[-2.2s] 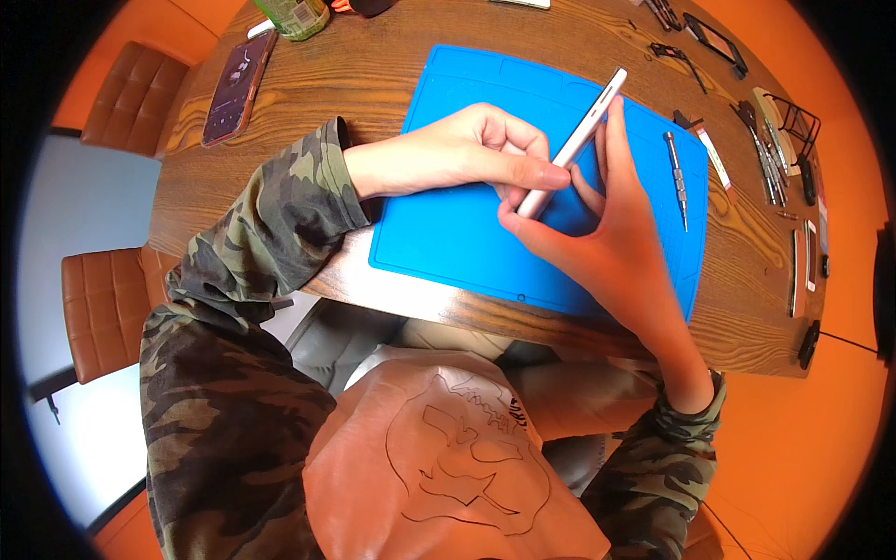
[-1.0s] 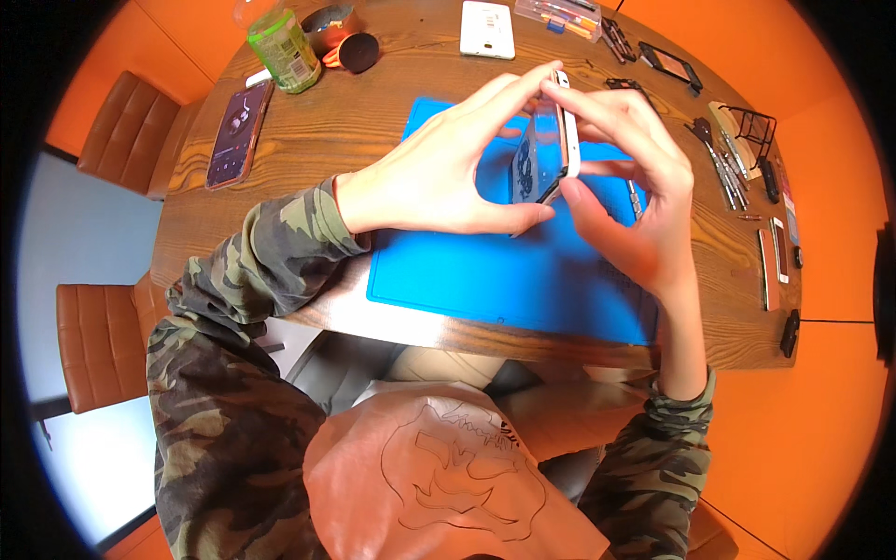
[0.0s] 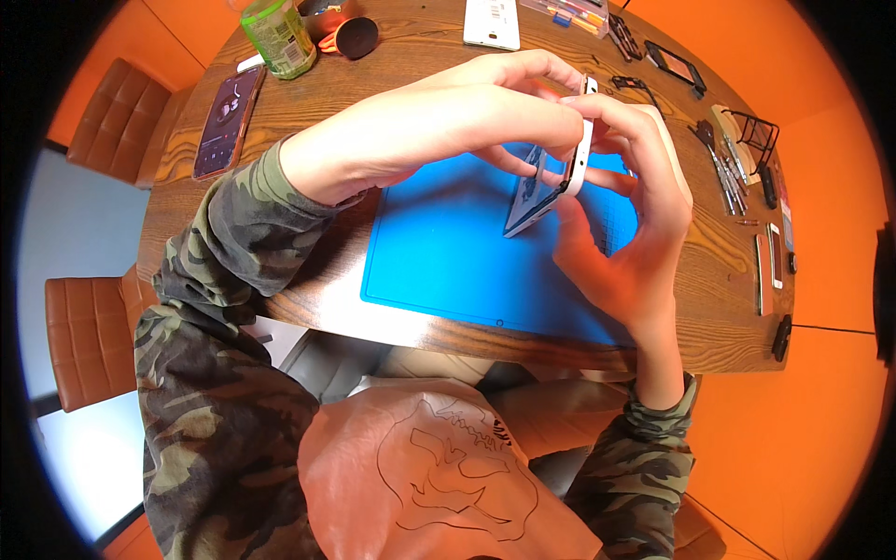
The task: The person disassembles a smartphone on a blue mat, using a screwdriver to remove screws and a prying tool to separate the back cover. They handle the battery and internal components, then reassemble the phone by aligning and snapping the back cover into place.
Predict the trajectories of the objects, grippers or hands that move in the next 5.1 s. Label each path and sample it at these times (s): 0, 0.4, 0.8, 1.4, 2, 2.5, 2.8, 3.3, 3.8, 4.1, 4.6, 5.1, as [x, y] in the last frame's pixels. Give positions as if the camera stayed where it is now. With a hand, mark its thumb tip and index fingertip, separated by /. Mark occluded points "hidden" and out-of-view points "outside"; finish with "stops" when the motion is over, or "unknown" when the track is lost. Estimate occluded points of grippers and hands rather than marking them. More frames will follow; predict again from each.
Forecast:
smartphone body: [549, 171] [531, 183] [522, 150] [510, 142] [507, 204] [522, 175] [522, 176] [513, 173] [508, 149] [510, 184] [456, 207] [503, 188]
white phone back cover: [578, 157] [557, 183] [538, 148] [527, 143] [556, 91] [554, 159] [554, 163] [531, 163] [526, 144] [517, 195] [456, 201] [513, 178]
left hand: [562, 149]/[591, 102] [588, 112]/[584, 128] [561, 129]/[575, 87] [555, 125]/[543, 143] [589, 156]/[570, 175] [589, 151]/[577, 169] [588, 163]/[587, 165] [576, 139]/[573, 169] [560, 123]/[567, 152] [565, 78]/[572, 101] [481, 214]/[490, 205] [486, 223]/[502, 200]
right hand: [575, 190]/[564, 102] [563, 196]/[554, 98] [533, 164]/[537, 63] [506, 149]/[512, 79] [538, 169]/[537, 62] [544, 178]/[548, 75] [538, 186]/[550, 83] [540, 170]/[548, 64] [514, 159]/[521, 102] [501, 148]/[519, 101] [502, 229]/[450, 167] [518, 252]/[466, 200]

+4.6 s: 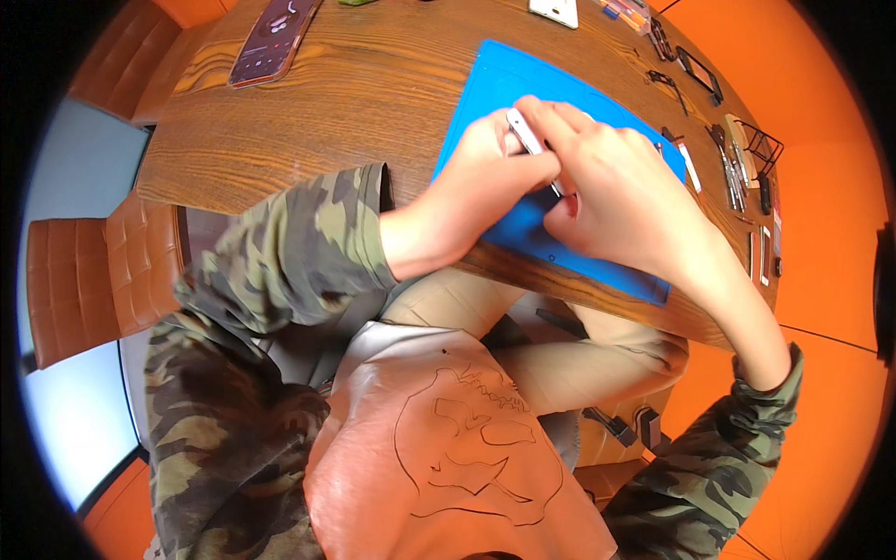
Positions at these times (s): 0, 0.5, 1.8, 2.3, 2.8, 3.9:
smartphone body: [532, 151] [566, 145] [610, 169] [641, 184] [638, 192] [612, 148]
white phone back cover: [533, 146] [577, 138] [615, 170] [652, 183] [654, 196] [620, 143]
left hand: [560, 161]/[568, 155] [549, 173]/[559, 156] [569, 230]/[588, 163] [581, 254]/[645, 206] [593, 248]/[653, 191] [594, 199]/[600, 192]
right hand: [569, 180]/[531, 113] [570, 206]/[529, 149] [574, 231]/[591, 219] [593, 247]/[612, 235] [587, 238]/[616, 229] [582, 197]/[616, 145]

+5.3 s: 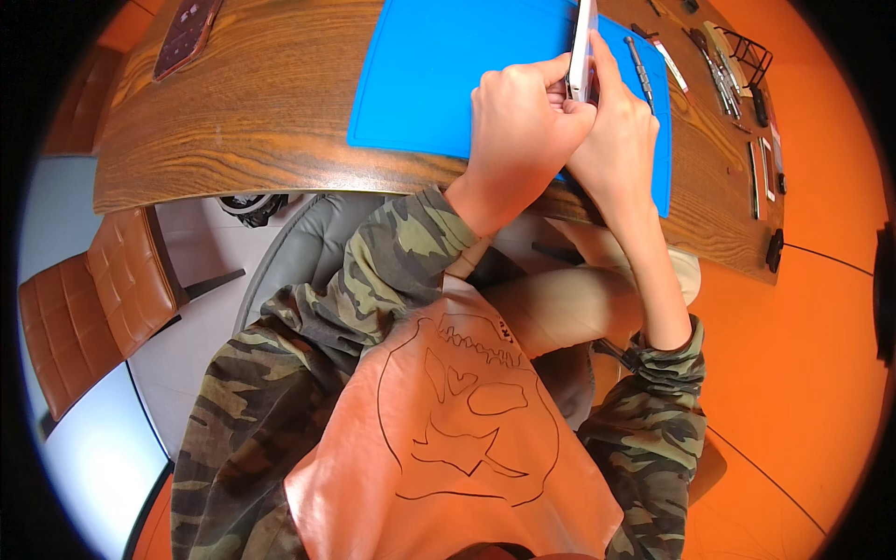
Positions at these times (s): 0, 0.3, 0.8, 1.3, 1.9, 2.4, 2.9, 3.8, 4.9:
smartphone body: [578, 49] [579, 49] [570, 77] [661, 79] [643, 102] [636, 75] [625, 45] [489, 65] [539, 59]
white phone back cover: [585, 46] [585, 49] [575, 73] [683, 94] [689, 107] [683, 76] [663, 48] [581, 19] outside
yellow phone battery: hidden hidden hidden hidden hidden hidden hidden [478, 46] [527, 52]
left hand: [574, 99]/[587, 77] [575, 97]/[589, 77] [578, 110]/[571, 108] [590, 143]/[612, 92] [619, 122]/[719, 91] [703, 138]/[694, 18] [673, 92]/outside outside [464, 27]/[493, 17]
right hand: [554, 96]/[590, 36] [554, 96]/[587, 37] [575, 163]/[590, 98] [628, 102]/[699, 43] [617, 128]/[693, 26] [653, 113]/[668, 10] [643, 76]/outside [624, 19]/[616, 0] [501, 85]/[493, 56]

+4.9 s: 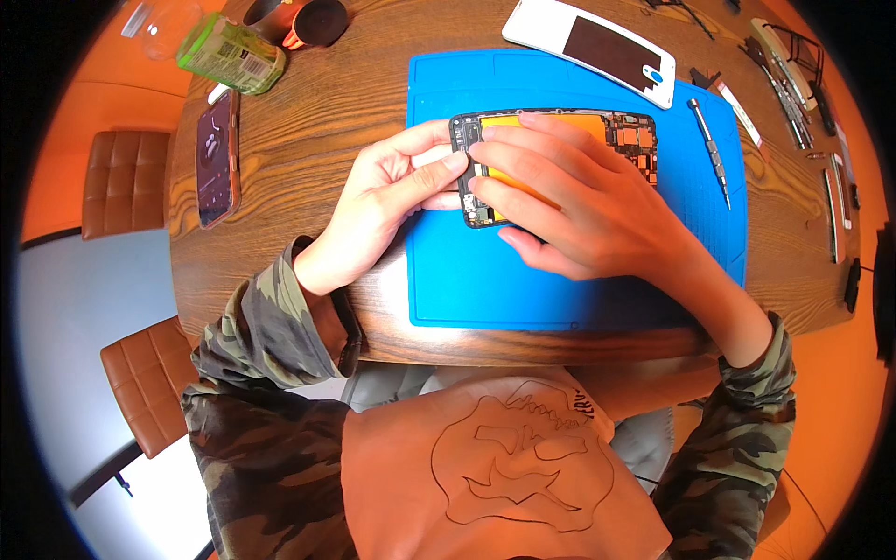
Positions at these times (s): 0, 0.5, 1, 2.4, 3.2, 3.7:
smartphone body: [554, 162] [567, 162] [546, 167] [544, 192] [544, 192] [559, 186]
yellow phone battery: [539, 157] [588, 143] [616, 37] [638, 62] hidden hidden
silver precision screwdriver: [711, 150] [711, 150] hidden [700, 109] [671, 131] [671, 141]
left hand: [448, 159]/[486, 126] [457, 175]/[488, 135] [438, 155]/[466, 128] [434, 170]/[446, 111] unknown
right hand: [514, 208]/[488, 187] [513, 225]/[508, 212] [607, 72]/[609, 35] [684, 38]/[677, 73] [654, 86]/[650, 99] [647, 93]/[646, 96]

